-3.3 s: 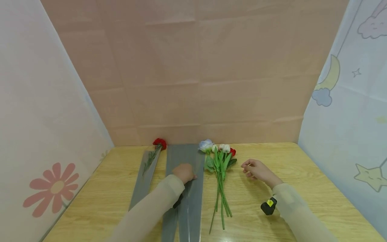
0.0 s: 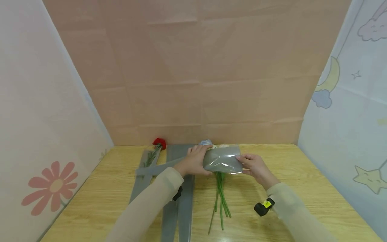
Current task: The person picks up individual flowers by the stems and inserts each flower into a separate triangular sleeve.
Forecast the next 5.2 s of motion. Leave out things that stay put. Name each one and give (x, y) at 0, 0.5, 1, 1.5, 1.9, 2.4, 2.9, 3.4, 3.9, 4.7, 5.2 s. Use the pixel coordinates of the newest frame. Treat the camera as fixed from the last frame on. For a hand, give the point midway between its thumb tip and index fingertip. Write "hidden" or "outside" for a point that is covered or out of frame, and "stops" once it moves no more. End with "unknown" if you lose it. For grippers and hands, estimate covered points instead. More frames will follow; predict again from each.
right hand: (240, 159) (240, 161) (239, 150) (239, 155) (241, 160) (240, 162) (244, 164) (243, 165) (239, 163) (247, 162) (226, 184)

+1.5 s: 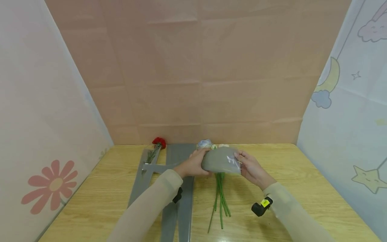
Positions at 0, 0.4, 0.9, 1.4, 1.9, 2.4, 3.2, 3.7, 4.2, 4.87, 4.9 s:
gray triangular plastic sleeve: (200, 163) (198, 163) (200, 163) (200, 164) (202, 164) (201, 163) (199, 159) (196, 158) stops
white tulip with green stem: (220, 178) (220, 178) (220, 178) (220, 178) (220, 178) (220, 178) (220, 178) (220, 178) (222, 177) (227, 170) (228, 169)
left hand: (215, 163) (214, 163) (214, 163) (215, 164) (219, 165) (217, 165) (213, 158) (210, 157) (210, 156) (207, 154) (207, 154)
right hand: (239, 155) (241, 159) (239, 162) (244, 164) (243, 165) (239, 163) (247, 162) (226, 183) (222, 183) (228, 169) (229, 168)

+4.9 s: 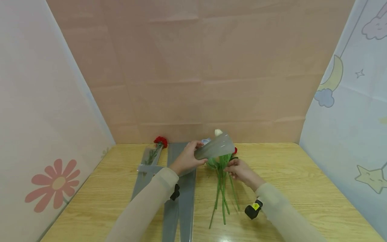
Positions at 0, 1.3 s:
white tulip with green stem: (229, 168) (295, 118)
right hand: (230, 168) (286, 123)

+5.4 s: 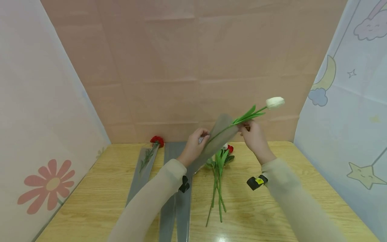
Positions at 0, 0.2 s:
right hand: (242, 124) (242, 116)

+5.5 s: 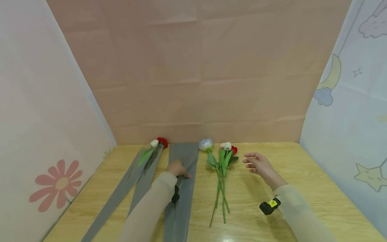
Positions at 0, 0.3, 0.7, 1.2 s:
gray triangular plastic sleeve: (185, 183) (181, 181) (189, 170) (213, 162)
left hand: (189, 174) (189, 167) (209, 169) (188, 170)
right hand: (250, 157) (247, 158) (230, 152) (256, 147)

